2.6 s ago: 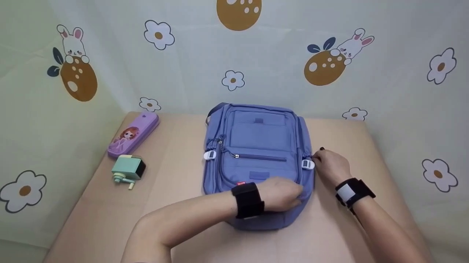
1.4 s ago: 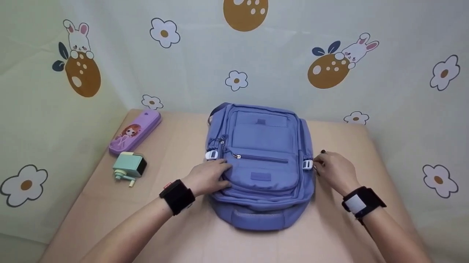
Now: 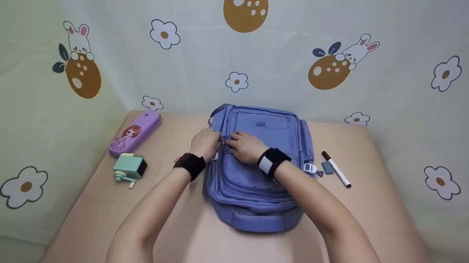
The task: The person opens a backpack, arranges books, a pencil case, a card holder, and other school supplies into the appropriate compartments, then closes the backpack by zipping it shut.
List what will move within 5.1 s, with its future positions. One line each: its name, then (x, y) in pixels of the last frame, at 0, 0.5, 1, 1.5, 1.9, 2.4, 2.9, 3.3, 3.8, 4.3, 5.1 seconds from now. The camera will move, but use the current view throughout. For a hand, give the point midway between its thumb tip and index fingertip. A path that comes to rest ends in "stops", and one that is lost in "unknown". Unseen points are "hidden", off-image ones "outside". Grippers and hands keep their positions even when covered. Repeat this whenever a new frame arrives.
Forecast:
left hand: (216, 144) (215, 147) (215, 160) (214, 161) (214, 162) (212, 165) (210, 176) (210, 177) (211, 177) (211, 177) (218, 193)
right hand: (225, 147) (225, 149) (225, 149) (228, 157) (238, 185) (239, 188) (240, 189) (246, 190) (263, 206) (265, 200) (266, 197)

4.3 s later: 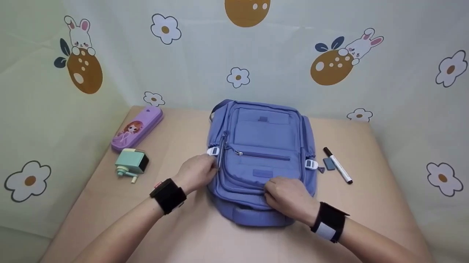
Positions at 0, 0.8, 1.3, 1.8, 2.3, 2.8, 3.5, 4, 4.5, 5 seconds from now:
left hand: (212, 172) (219, 188) (218, 187) (218, 187) (237, 192) (254, 195) (254, 196) (268, 200) (260, 195) (232, 194)
right hand: (265, 196) (266, 193) (288, 186) (289, 197) (289, 192) (291, 194) (298, 186) stops

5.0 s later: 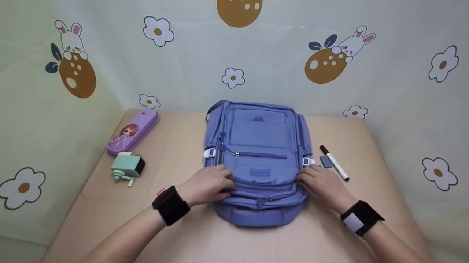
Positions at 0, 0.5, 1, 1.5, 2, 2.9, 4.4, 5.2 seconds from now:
left hand: (229, 194) (226, 190) (226, 190) (225, 189) (225, 189) (252, 196) (266, 198) (273, 193)
right hand: (296, 183) (284, 191) (269, 204) (285, 198) (296, 193) (294, 198) (304, 179) (307, 174)

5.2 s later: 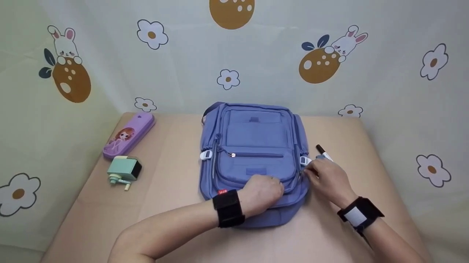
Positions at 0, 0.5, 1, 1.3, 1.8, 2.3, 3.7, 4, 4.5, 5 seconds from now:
left hand: (269, 194) (269, 193) (268, 194) (268, 195) (267, 191) (270, 175) (225, 143) (227, 139) (223, 140) (223, 139)
right hand: (303, 173) (303, 162) (300, 146) (298, 145) (296, 155) (285, 153) (282, 140) stops

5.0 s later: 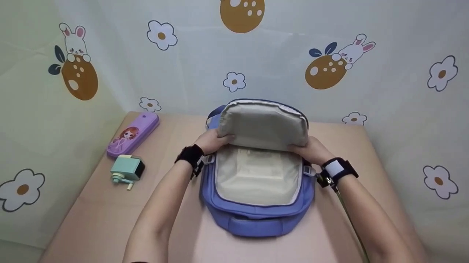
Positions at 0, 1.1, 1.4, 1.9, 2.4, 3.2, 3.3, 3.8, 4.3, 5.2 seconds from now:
mint green crank pencil sharpener: (128, 170) (128, 170) (128, 170) (128, 170) (128, 170) (132, 169) (133, 168) (185, 160) (260, 165) (283, 162)
left hand: (227, 142) (227, 137) (227, 140) (224, 137) (182, 140) (135, 171) (136, 171) (185, 157) (262, 165) (286, 164)
right hand: (286, 146) (288, 141) (286, 142) (285, 138) stops

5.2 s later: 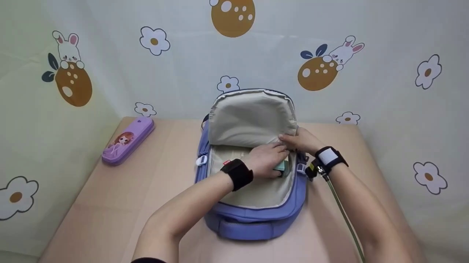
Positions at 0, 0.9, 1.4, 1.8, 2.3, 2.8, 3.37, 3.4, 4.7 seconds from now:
purple cartoon pencil case: (128, 140) (128, 140) (128, 140) (128, 140) (128, 140) (129, 139) (132, 140) (133, 140) (166, 149)
left hand: (281, 165) (278, 165) (255, 158) (209, 151) (162, 143) (128, 146) (120, 149) (121, 149) (163, 155)

